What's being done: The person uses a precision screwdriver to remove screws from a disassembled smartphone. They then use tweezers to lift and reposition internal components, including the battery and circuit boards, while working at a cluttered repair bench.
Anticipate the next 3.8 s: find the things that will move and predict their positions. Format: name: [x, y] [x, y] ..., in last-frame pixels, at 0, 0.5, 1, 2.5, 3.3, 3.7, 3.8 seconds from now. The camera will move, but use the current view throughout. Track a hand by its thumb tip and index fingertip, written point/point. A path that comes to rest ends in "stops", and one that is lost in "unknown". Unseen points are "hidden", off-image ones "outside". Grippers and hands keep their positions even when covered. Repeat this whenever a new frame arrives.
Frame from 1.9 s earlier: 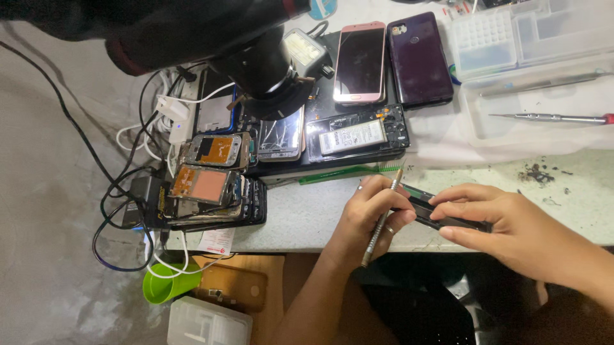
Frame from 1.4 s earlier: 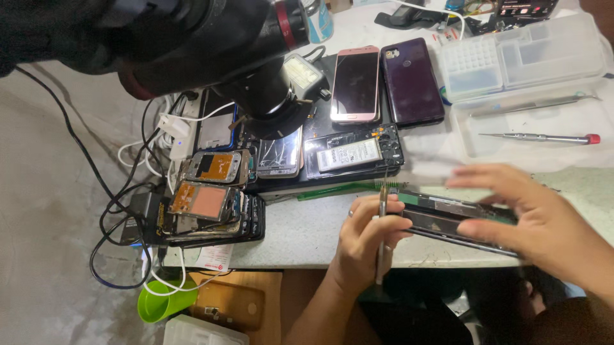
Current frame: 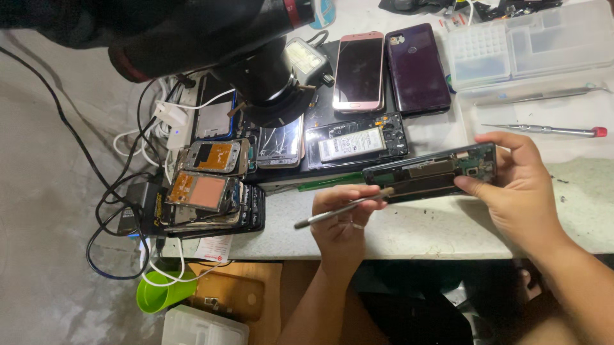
black opened smartphone with exposed green circuit board: [430, 174] [423, 179] [420, 181] [428, 180] [428, 179] [426, 181] [420, 187]
silver metal precision knife: [345, 207] [370, 191] [386, 162] hidden [382, 196] [416, 216] [417, 221]
left hand: [369, 204]/[357, 194] [394, 191]/[350, 158] [409, 171]/[364, 116] [422, 176]/[408, 103] [377, 197]/[362, 191] [408, 232]/[413, 210] [413, 239]/[415, 214]
right hand: [460, 180]/[479, 138] [445, 188]/[467, 147] [439, 194]/[463, 152] [437, 192]/[463, 152] [452, 180]/[491, 129] [438, 160]/[469, 124] [433, 165]/[444, 135]

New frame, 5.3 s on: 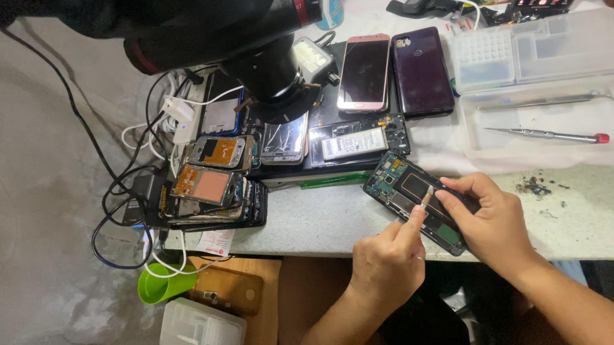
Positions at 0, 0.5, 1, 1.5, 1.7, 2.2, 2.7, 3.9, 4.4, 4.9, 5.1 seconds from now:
black opened smartphone with exposed green circuit board: [420, 203] [419, 203] [418, 203] [421, 199] [421, 200] [425, 197] [424, 197] [404, 187] [402, 201] stops
silver metal precision knife: [419, 213] [420, 213] [421, 210] [431, 217] [433, 216] [437, 218] [439, 217] [411, 217] stops
left hand: [417, 236]/[422, 207] [417, 236]/[422, 207] [417, 232]/[424, 204] [428, 242]/[434, 209] [431, 241]/[435, 209] [435, 248]/[440, 214] [437, 248]/[440, 213] [416, 235]/[409, 203] [411, 241]/[411, 210] [417, 235]/[417, 207] [415, 234]/[417, 206]
right hand: [443, 196]/[447, 187] [442, 197]/[443, 189] [444, 194]/[446, 187] [457, 187]/[459, 189] [458, 186]/[461, 190] [475, 174]/[466, 192] [470, 177]/[466, 196] [437, 214]/[441, 178] [438, 200]/[436, 178] stops

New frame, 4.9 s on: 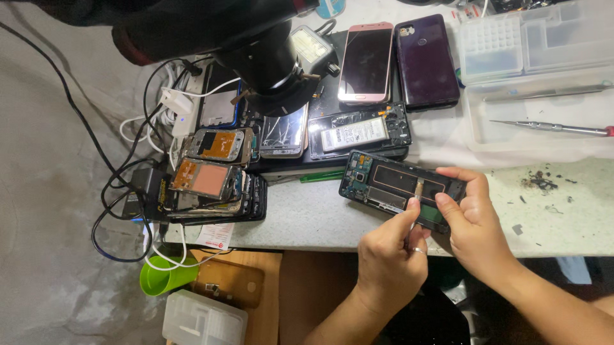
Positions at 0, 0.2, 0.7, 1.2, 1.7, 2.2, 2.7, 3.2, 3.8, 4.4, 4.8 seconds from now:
black opened smartphone with exposed green circuit board: [403, 190] [403, 191] [405, 185] [407, 181] [406, 180] [408, 178] [407, 179] [406, 178] [402, 185] [408, 193] [410, 194]
silver metal precision knife: [414, 213] [416, 213] [426, 213] [428, 212] [427, 212] [428, 209] [428, 209] [429, 210] [418, 209] [379, 204] [382, 198]
left hand: [418, 229]/[418, 201] [416, 228]/[419, 200] [425, 231]/[427, 205] [430, 233]/[430, 204] [429, 230]/[432, 201] [427, 229]/[428, 188] [426, 232]/[430, 186] [432, 226]/[431, 186] [416, 225]/[420, 188] [379, 228]/[384, 184] [366, 224]/[382, 191]
right hand: [438, 198]/[440, 172] [439, 196]/[442, 170] [440, 194]/[445, 166] [442, 192]/[447, 166] [441, 192]/[446, 166] [443, 186]/[449, 163] [443, 186]/[449, 162] [441, 187]/[447, 163] [440, 185]/[442, 163] [443, 184]/[445, 167] [432, 186]/[445, 167]

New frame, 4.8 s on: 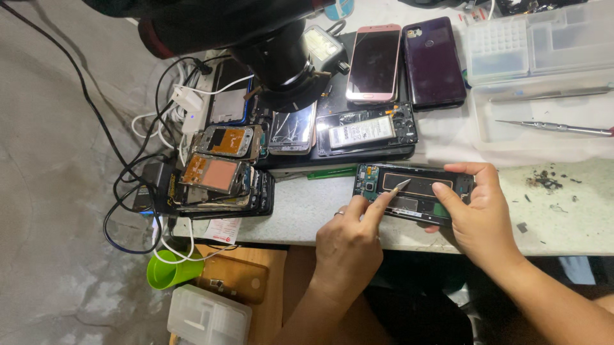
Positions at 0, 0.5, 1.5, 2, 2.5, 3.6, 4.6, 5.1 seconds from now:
black opened smartphone with exposed green circuit board: [414, 195] [413, 196] [408, 200] [409, 206] [409, 205] [407, 209] stops
left hand: [371, 223]/[388, 190] [372, 221]/[386, 191] [380, 220]/[389, 183] [382, 223]/[395, 188] [377, 230]/[382, 194] [384, 223]/[389, 189] [378, 215]/[389, 194] [375, 227]/[376, 202]
right hand: [437, 186]/[450, 168] [433, 187]/[446, 169] [430, 195]/[436, 178] [423, 194]/[423, 179] [425, 193]/[425, 180] [419, 195]/[427, 190] stops

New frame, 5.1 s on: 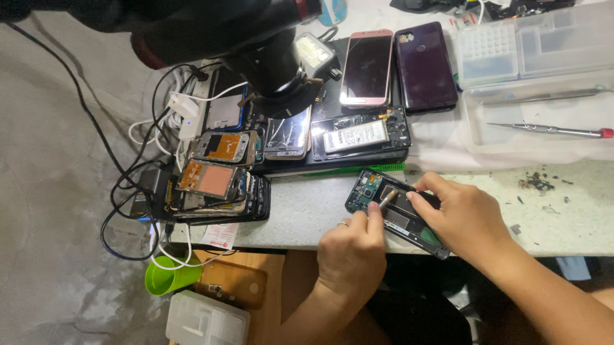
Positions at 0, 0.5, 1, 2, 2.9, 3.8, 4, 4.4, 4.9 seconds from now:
left hand: [371, 230]/[371, 205] [370, 220]/[373, 208] [372, 231]/[377, 204] [375, 230]/[383, 195] [380, 223]/[388, 189] [377, 233]/[382, 196] [377, 233]/[381, 196] [382, 227]/[383, 193] [388, 223]/[385, 189]

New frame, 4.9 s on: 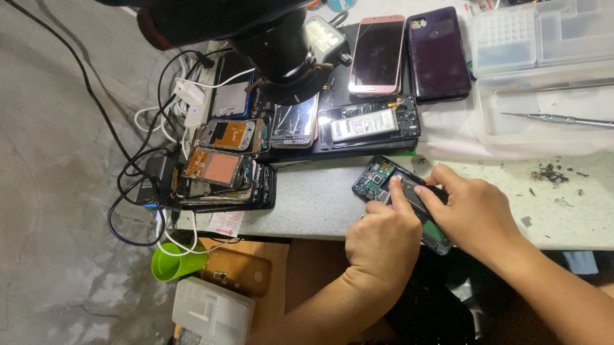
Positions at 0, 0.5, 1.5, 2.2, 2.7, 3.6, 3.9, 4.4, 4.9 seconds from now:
black opened smartphone with exposed green circuit board: [408, 204] [406, 203] [421, 203] [426, 168] [438, 176] [439, 175] [438, 176] [446, 183] [450, 193]
silver metal precision knife: [389, 199] [388, 199] [388, 202] [389, 181] [406, 187] [404, 185] [408, 185] [424, 178] [358, 192]
left hand: [394, 214]/[392, 180] [394, 217]/[392, 182] [387, 212]/[389, 176] [393, 187]/[391, 157] [406, 193]/[413, 165] [411, 191]/[413, 162] [414, 191]/[422, 156] [409, 210]/[430, 161] [371, 186]/[377, 174]
right hand: [419, 190]/[431, 186] [420, 186]/[430, 186] [441, 211]/[435, 183] [537, 251]/[535, 254] [513, 265]/[517, 265] [465, 208]/[479, 164] [453, 180]/[454, 159] [461, 175]/[462, 157] [461, 194]/[462, 176]

